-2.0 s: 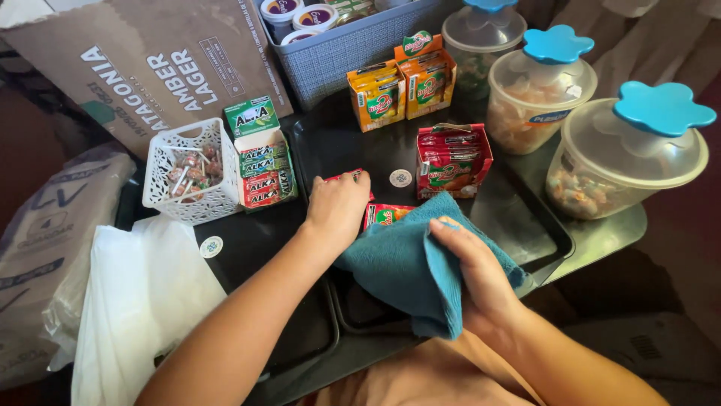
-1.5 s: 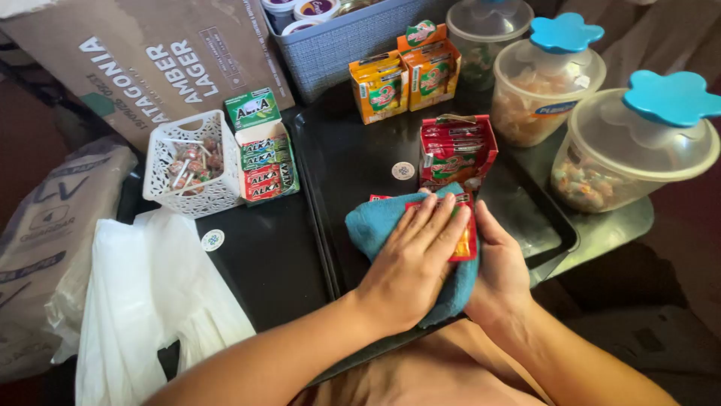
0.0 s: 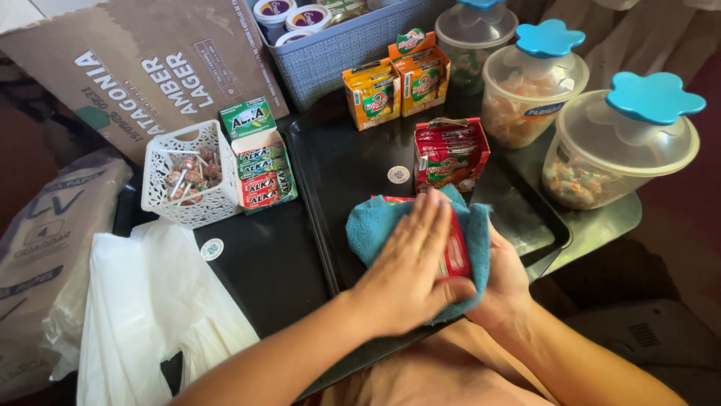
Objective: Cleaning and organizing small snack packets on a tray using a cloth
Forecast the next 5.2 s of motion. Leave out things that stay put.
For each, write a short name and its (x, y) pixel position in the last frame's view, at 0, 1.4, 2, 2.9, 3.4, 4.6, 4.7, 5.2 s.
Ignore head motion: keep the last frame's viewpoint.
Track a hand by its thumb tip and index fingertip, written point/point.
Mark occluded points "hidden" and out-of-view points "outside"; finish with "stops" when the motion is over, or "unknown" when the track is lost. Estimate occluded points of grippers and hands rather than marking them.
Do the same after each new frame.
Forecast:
teal cloth: (411, 242) (412, 253) (425, 254) (429, 254) (433, 256) (421, 256) (415, 251) (520, 205)
red snack packet: (451, 246) (449, 143) (476, 106) (471, 119) (475, 120) hidden hidden hidden
red snack packet: (394, 200) (394, 200) (394, 200) (394, 200) (394, 200) (394, 200) (396, 206) (406, 236)
left hand: (473, 290)/(448, 204) (418, 139)/(418, 128) (448, 114)/(437, 110) (446, 140)/(448, 135) (438, 128)/(443, 142) (446, 145)/(438, 123) (427, 143)/(418, 123) (399, 258)/(414, 209)
right hand: (474, 209)/(429, 202) (428, 236)/(411, 223) (427, 241)/(399, 220) (428, 243)/(402, 222) (427, 246)/(400, 224) (432, 253)/(420, 237) (455, 249)/(454, 237) (552, 256)/(565, 256)

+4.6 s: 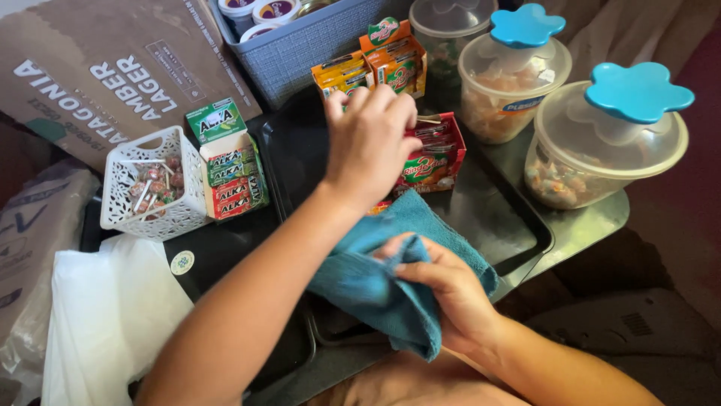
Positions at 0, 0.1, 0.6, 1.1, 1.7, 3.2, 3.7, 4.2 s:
teal cloth: (389, 271) (385, 264) (497, 213) (427, 236) (400, 214) (396, 210) (393, 226) (370, 234)
red snack packet: (380, 208) (379, 215) (374, 247) (343, 235) (272, 208) (288, 220) (244, 208) (258, 129)
left hand: (417, 148)/(405, 126) (396, 148)/(384, 128) (373, 268)/(388, 216) (319, 224)/(340, 200) (303, 215)/(301, 155) (350, 223)/(320, 183) (246, 179)/(248, 193) (261, 128)/(257, 129)
right hand: (399, 268)/(389, 250) (424, 263)/(424, 249) (517, 276)/(531, 277) (458, 247)/(452, 228) (314, 163)/(303, 114) (320, 166)/(307, 130) (259, 218)/(270, 215) (274, 231)/(273, 246)

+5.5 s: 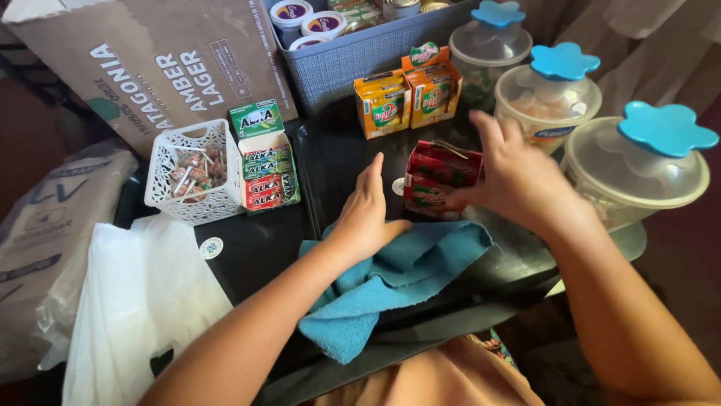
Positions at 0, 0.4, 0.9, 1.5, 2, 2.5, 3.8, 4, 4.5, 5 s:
red display box of packets: (443, 180) (363, 179) (352, 187) (355, 184) (352, 183) (354, 183) (345, 182) (315, 160) stops
left hand: (410, 225)/(378, 154) (373, 214)/(319, 152) (364, 208)/(325, 151) (363, 206)/(330, 152) (368, 207)/(330, 152) (369, 210)/(333, 153) (366, 200)/(324, 148) (339, 173)/(288, 143) (323, 163)/(296, 142) (306, 168)/(325, 153)
right hand: (444, 204)/(466, 119) (396, 201)/(379, 145) (367, 175)/(370, 160) (370, 171)/(373, 158) (369, 180)/(374, 171) (371, 171)/(371, 162) (355, 153)/(362, 145) (362, 132)/(367, 119) (334, 149)/(350, 118) (330, 162)/(335, 111)

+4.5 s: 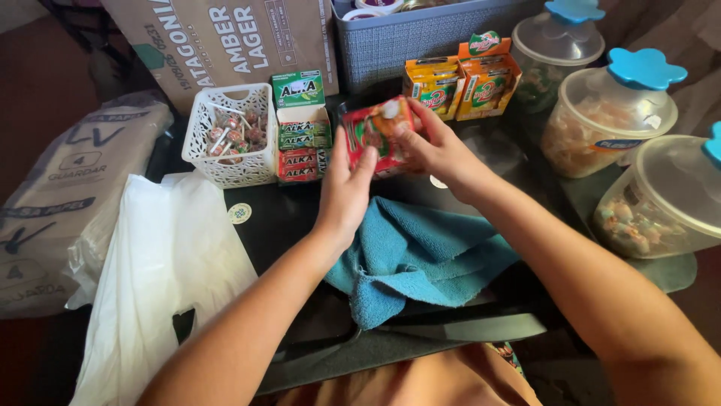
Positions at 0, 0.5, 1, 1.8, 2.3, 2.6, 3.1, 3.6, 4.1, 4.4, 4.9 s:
teal cloth: (417, 257) (417, 257) (417, 257) (417, 257) (417, 257) (430, 266) (450, 264) (461, 257) (473, 276) (472, 268) (472, 268)
red display box of packets: (382, 138) (386, 144) (388, 132) (400, 119) (380, 94) stops
yellow display box: (434, 88) (434, 88) (434, 88) (434, 88) (434, 88) (434, 88) (440, 90) (457, 53) (411, 133) (416, 145) (454, 162)
left hand: (377, 144)/(347, 119) (351, 147)/(372, 135) (356, 145)/(352, 102) (381, 153)/(361, 109) (352, 122)/(348, 80) (373, 106)/(356, 52) (431, 59)/(425, 61) (419, 6)/(425, 7) (379, 89)/(386, 91) (381, 110)/(387, 112) (421, 147)/(421, 153)
right hand: (387, 131)/(403, 101) (383, 144)/(394, 91) (397, 151)/(407, 103) (403, 148)/(406, 130) (381, 220)/(387, 212) (403, 251)/(406, 231) (403, 257)/(408, 224) (393, 262)/(368, 230) (461, 294)/(464, 274) (471, 177)/(488, 140) (473, 176)/(453, 155)

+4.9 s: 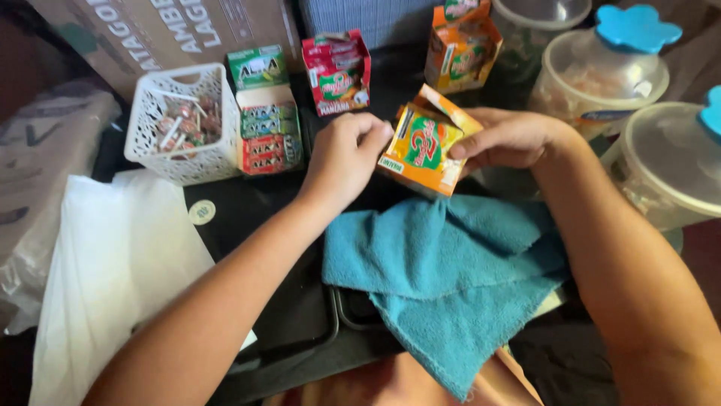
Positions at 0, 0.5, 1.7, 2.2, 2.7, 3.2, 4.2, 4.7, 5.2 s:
yellow display box: (428, 143) (418, 157) (421, 143) (435, 137) (446, 139) (457, 141) (458, 139) (455, 136) (453, 128)
bunch of yellow snack packets: hidden (401, 158) (394, 148) (375, 134) (378, 149) (383, 155) (375, 172) stops
yellow snack packet: hidden hidden hidden hidden hidden hidden (439, 147) (415, 139) (378, 139)
left hand: (389, 129)/(391, 135) (390, 154)/(377, 156) (374, 143)/(378, 148) (361, 131)/(367, 152) (388, 164)/(367, 144) (376, 148)/(371, 162) (345, 145)/(348, 142) (383, 147)/(384, 156) (363, 138)/(355, 138)
right hand: (448, 158)/(427, 135) (419, 156)/(408, 137) (419, 122)/(423, 119) (429, 107)/(431, 109) (433, 108)/(434, 116) (444, 106)/(442, 112) (453, 103)/(446, 105) (443, 105)/(439, 106) (448, 102)/(445, 102)

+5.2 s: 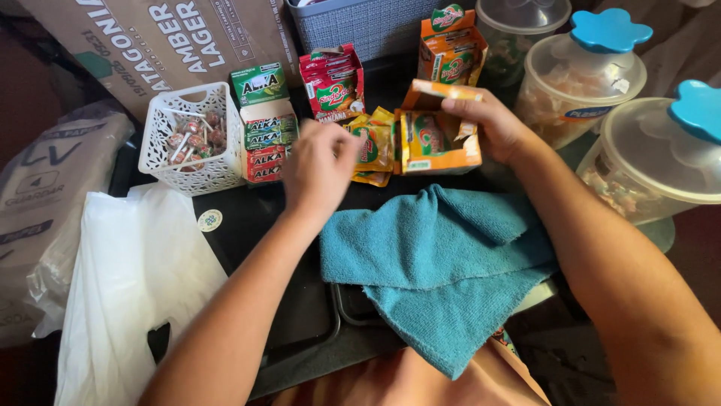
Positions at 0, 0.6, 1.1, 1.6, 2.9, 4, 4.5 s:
teal cloth: (439, 259) (439, 259) (439, 259) (439, 259) (439, 259) (409, 156) (396, 169)
yellow display box: (439, 130) (421, 141) (439, 118) (419, 141) (423, 92) (360, 94) (339, 110)
yellow snack packet: (426, 135) (405, 146) (354, 132) (354, 132) (354, 132) hidden hidden
yellow snack packet: hidden hidden (428, 124) (406, 142) (384, 159) hidden hidden
left hand: (357, 143)/(350, 144) (387, 161)/(383, 166) (343, 147)/(324, 140) (389, 158)/(379, 164) (346, 145)/(343, 101) (376, 137)/(331, 82) (332, 109)/(306, 81)
right hand: (434, 106)/(432, 107) (425, 111)/(416, 114) (455, 90)/(438, 88) (431, 113)/(414, 108) (464, 76)/(443, 66) (429, 73)/(433, 61) (400, 105)/(394, 73)

